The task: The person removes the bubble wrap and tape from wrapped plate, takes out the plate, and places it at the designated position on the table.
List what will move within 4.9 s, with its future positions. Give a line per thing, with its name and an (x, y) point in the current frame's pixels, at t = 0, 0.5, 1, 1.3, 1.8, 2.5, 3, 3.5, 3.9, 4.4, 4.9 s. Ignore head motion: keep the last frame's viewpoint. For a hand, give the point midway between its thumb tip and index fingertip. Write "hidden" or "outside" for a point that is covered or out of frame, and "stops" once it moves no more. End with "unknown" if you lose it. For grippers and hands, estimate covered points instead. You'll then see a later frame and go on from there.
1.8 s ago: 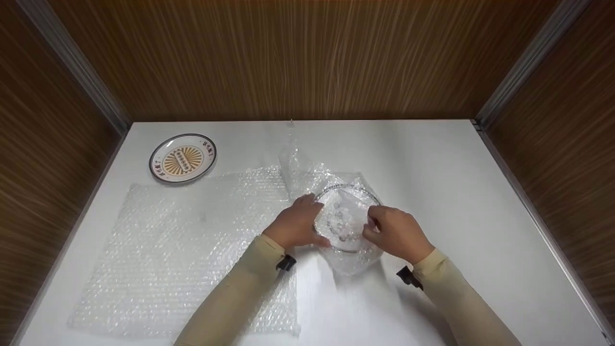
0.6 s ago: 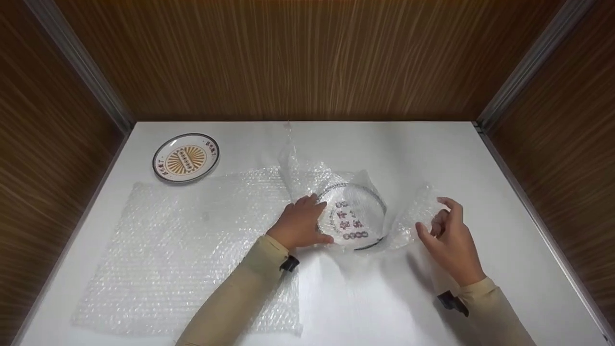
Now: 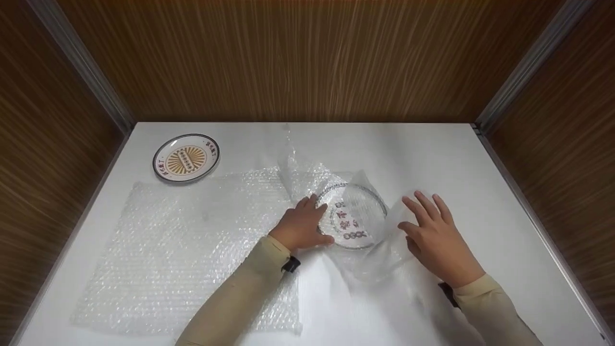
right hand: (413, 229) (420, 236) (426, 261) (424, 259) (420, 262) (424, 225) (422, 213) stops

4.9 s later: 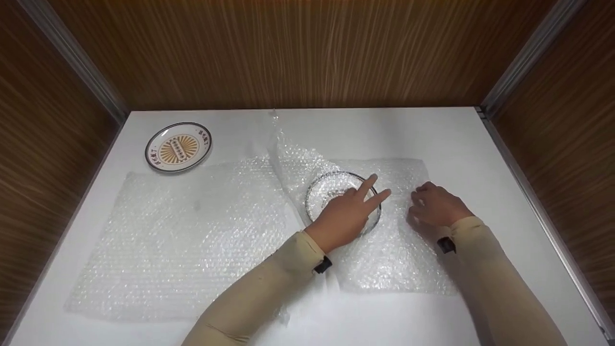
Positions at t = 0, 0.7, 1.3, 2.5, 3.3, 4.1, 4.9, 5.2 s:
clear bubble wrap sheet: (353, 217) (352, 218) (351, 219) (344, 223) (333, 224) stops
left hand: (379, 201) (384, 209) (378, 212) (337, 214) (267, 228) (253, 283) (283, 233) (286, 216)
right hand: (415, 201) (417, 201) (416, 207) stops

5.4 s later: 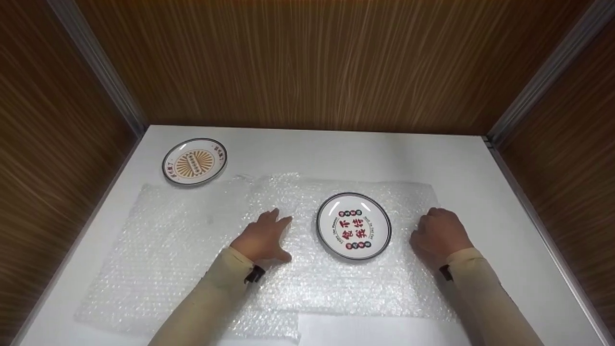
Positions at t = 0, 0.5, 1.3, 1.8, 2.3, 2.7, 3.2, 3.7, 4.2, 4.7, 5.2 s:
right hand: (427, 233) (417, 218) (428, 229) (429, 232) (428, 232) (425, 234) (427, 236) (429, 235) (400, 225) (391, 221) (391, 223)

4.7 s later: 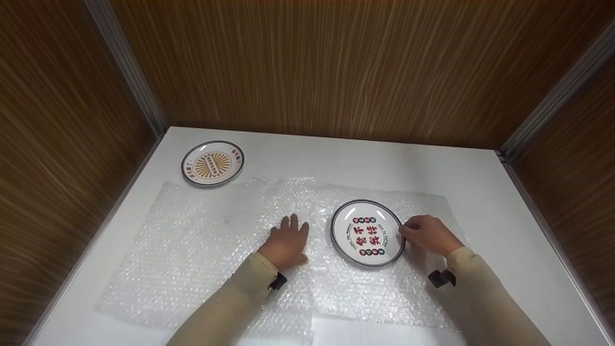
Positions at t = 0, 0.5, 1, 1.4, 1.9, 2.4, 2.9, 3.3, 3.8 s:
white plate with red Chinese characters: (368, 234) (368, 234) (368, 234) (368, 233) (377, 226) (335, 166) (292, 152) (283, 155) (275, 158)
right hand: (405, 230) (404, 232) (403, 231) (403, 232) (411, 214) (371, 159) (322, 149) (311, 154) (305, 162)

